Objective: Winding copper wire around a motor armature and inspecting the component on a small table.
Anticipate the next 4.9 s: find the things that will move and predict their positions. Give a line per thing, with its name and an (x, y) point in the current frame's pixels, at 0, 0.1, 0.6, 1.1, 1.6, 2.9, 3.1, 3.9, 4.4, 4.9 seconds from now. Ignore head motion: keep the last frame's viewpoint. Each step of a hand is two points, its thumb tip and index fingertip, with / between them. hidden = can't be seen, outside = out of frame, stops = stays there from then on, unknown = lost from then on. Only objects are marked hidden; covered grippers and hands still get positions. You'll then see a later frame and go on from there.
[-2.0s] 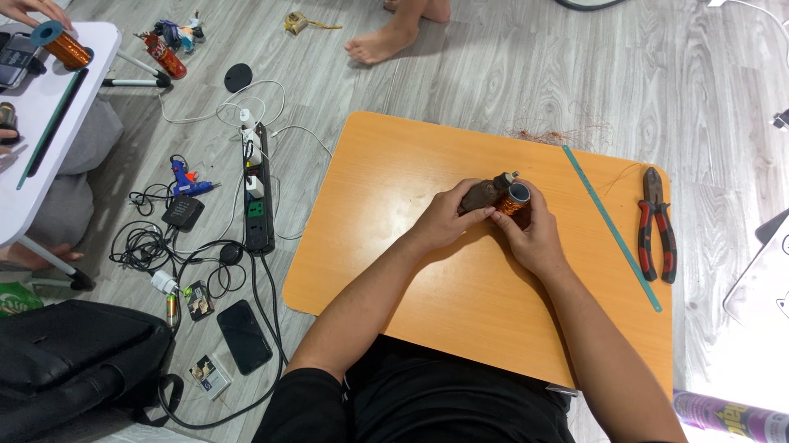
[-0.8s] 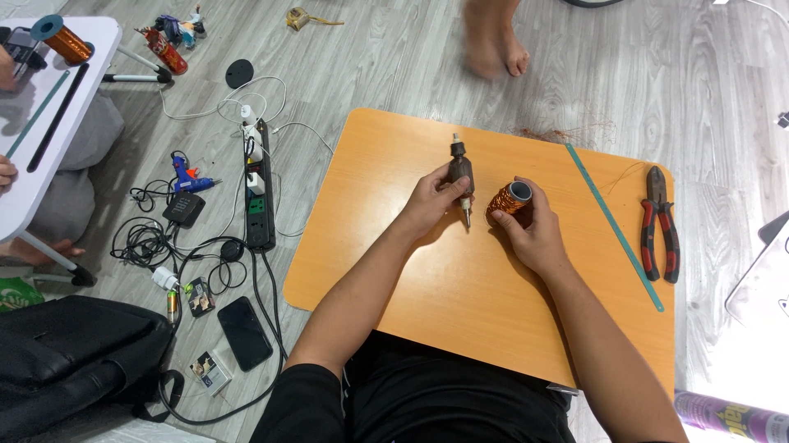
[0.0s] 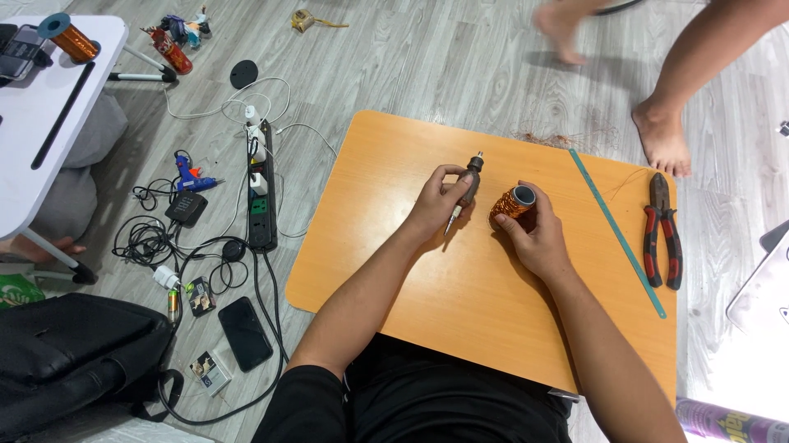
dark metal motor armature: (467, 186) (468, 186) (448, 179) (444, 177) (458, 185) (449, 190) stops
copper wire spool: (514, 207) (515, 205) (514, 206) (513, 206) (513, 206) (494, 206) (483, 198) (478, 203) (474, 215) (482, 215)
left hand: (471, 177)/(469, 174) (474, 180)/(466, 174) (443, 163)/(464, 169) (440, 163)/(462, 171) (474, 194)/(467, 169) (504, 214)/(502, 181) (488, 190)/(489, 171) (478, 188)/(485, 174) (492, 200)/(484, 192) (488, 189)/(496, 194)
right hand: (500, 217)/(525, 182) (500, 217)/(525, 182) (500, 219)/(524, 184) (499, 219)/(524, 183) (499, 219)/(524, 183) (488, 223)/(509, 192) (507, 216)/(508, 197) (532, 216)/(522, 211) (499, 234)/(495, 232) (501, 226)/(496, 228)

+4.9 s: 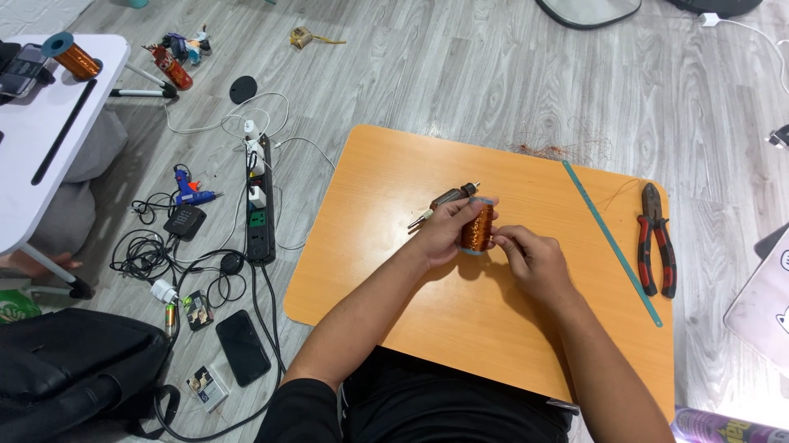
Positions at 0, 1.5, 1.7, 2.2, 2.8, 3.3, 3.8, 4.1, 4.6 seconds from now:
copper wire spool: (478, 225) (479, 204) (483, 201) (496, 239) (498, 239) (487, 218) stops
left hand: (484, 200)/(492, 205) (482, 209)/(477, 178) (484, 211)/(475, 173) (497, 245)/(501, 211) (490, 253)/(503, 216) (479, 201)/(496, 190) (480, 202)/(491, 194) (490, 225)/(488, 198) (491, 233)/(484, 203)
right hand: (497, 236)/(493, 239) (516, 225)/(512, 220) (519, 222)/(518, 218) (529, 214)/(527, 214) (527, 214)/(524, 215) (520, 220)/(518, 222) stops

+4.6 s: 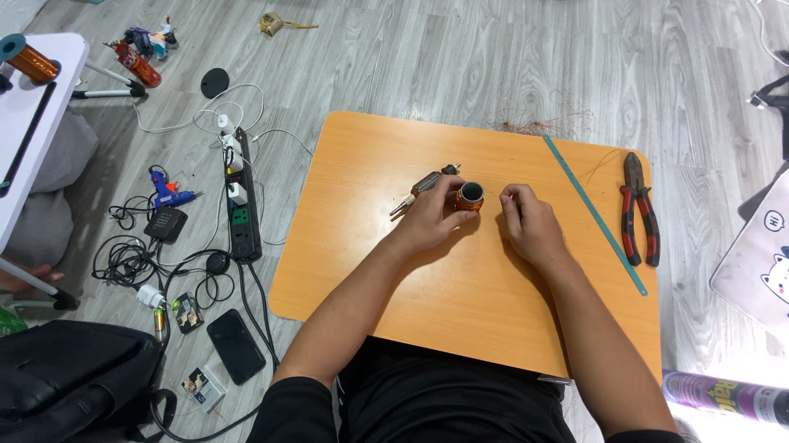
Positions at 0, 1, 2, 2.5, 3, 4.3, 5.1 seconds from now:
dark metal motor armature: (427, 186) (427, 186) (427, 186) (427, 186) (427, 186) (420, 177) (406, 149)
copper wire spool: (467, 198) (468, 197) (468, 199) (472, 200) (481, 215) (460, 192) (461, 197)
left hand: (475, 215)/(466, 185) (478, 217)/(474, 179) (479, 218)/(477, 178) (479, 219)/(479, 181) (490, 241)/(490, 200) (476, 212)/(463, 169) (479, 212)/(470, 176)
right hand: (505, 200)/(504, 200) (500, 202)/(504, 193) (497, 202)/(496, 196) (512, 199)/(515, 196) (521, 191)/(523, 192) (501, 205)/(502, 202) (492, 210)/(493, 209)

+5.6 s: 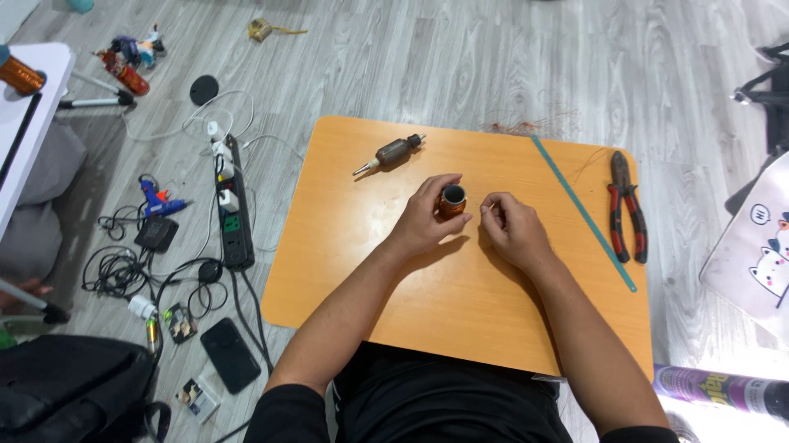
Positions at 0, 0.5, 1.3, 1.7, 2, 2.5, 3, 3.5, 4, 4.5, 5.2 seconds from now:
copper wire spool: (451, 201) (450, 197) (413, 175) (415, 175) (464, 203) (462, 209) (462, 205) (457, 198) (450, 198) (453, 202) (456, 205)
left hand: (470, 219)/(461, 174) (466, 209)/(458, 175) (434, 187)/(417, 148) (429, 188)/(420, 153) (476, 230)/(485, 191) (476, 230)/(478, 197) (473, 223)/(477, 182) (463, 213)/(464, 175) (469, 210)/(452, 184) (476, 217)/(468, 187) (475, 222)/(467, 191)
right hand: (484, 211)/(485, 207) (477, 212)/(480, 209) (542, 181)/(541, 179) (543, 185)/(542, 182) (475, 207)/(475, 193) (496, 197)/(495, 194) (501, 196)/(498, 195) (507, 199)/(502, 199) (497, 207)/(492, 206) stops

